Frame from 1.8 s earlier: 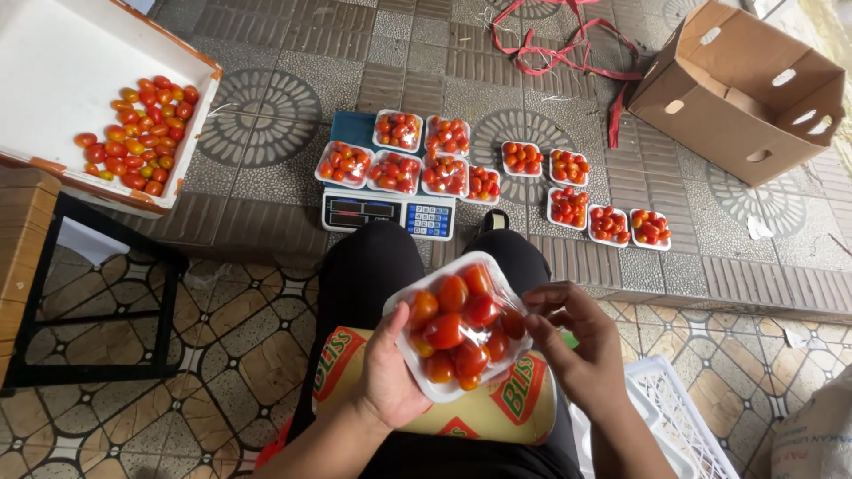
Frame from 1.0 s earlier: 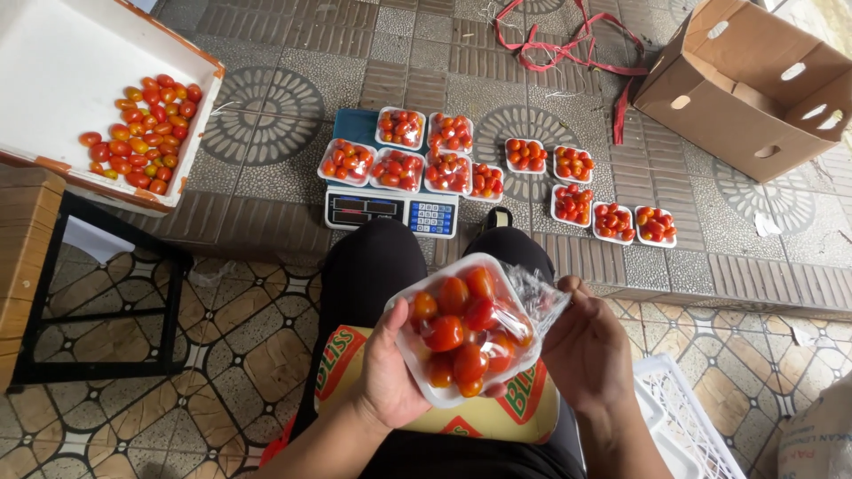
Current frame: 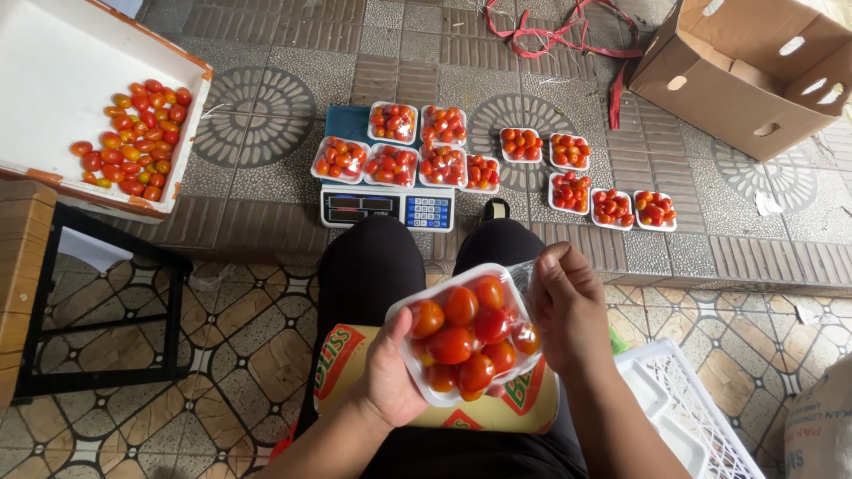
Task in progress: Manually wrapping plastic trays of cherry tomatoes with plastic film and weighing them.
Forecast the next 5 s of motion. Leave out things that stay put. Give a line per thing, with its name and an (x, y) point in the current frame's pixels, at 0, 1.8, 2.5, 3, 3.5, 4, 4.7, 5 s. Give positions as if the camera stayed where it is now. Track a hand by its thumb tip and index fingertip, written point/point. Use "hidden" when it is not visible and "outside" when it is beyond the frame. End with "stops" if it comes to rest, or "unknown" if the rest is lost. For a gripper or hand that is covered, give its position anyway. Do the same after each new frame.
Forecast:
film-wrapped white tray of cherry tomatoes: (465, 334) (487, 313) (501, 337) (499, 350) (450, 281) (444, 281) stops
left hand: (404, 315)/(479, 294) (432, 291)/(453, 290) (482, 328)/(480, 287) (466, 315)/(482, 292) (399, 269)/(421, 247) (399, 273)/(408, 252) (381, 265)/(420, 244) (375, 266)/(410, 245)
right hand: (543, 257)/(545, 281) (499, 308)/(510, 311) (502, 330)/(493, 307) (495, 334)/(479, 307) (511, 303)/(519, 308) (506, 305)/(506, 306) (510, 306)/(506, 308) (472, 321)/(468, 320)

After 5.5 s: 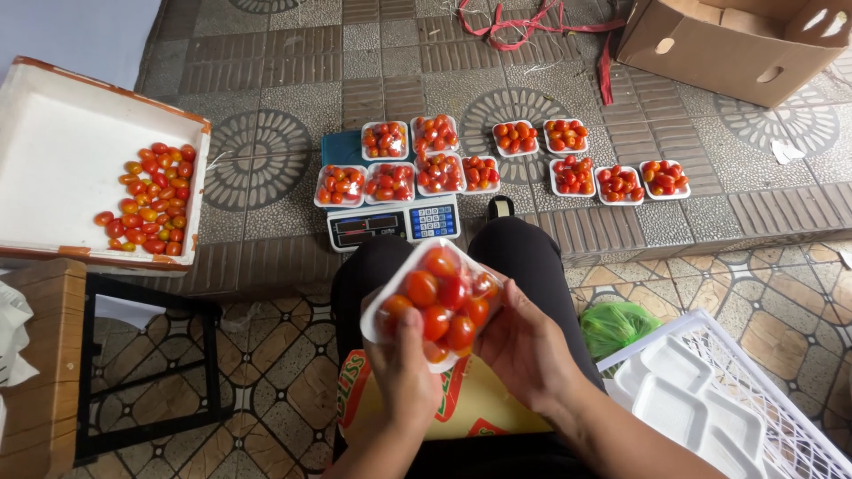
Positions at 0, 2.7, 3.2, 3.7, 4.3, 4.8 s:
film-wrapped white tray of cherry tomatoes: (435, 305) (335, 152) (334, 142) stops
left hand: (411, 311)/(401, 288) (312, 137)/(316, 148) (399, 114)/(377, 112) (504, 264)/(507, 271) (510, 215)/(516, 230) (503, 192)/(515, 216)

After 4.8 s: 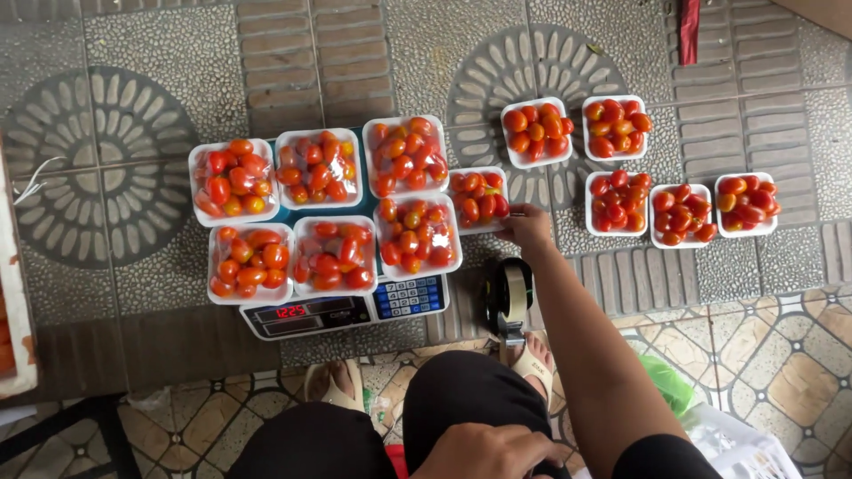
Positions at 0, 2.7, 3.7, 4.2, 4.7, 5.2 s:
open white tray of cherry tomatoes: (479, 200) outside hidden hidden hidden hidden
left hand: (560, 473)/(567, 462) outside/(367, 464) outside outside outside outside
right hand: (501, 222)/(503, 212) outside outside unknown

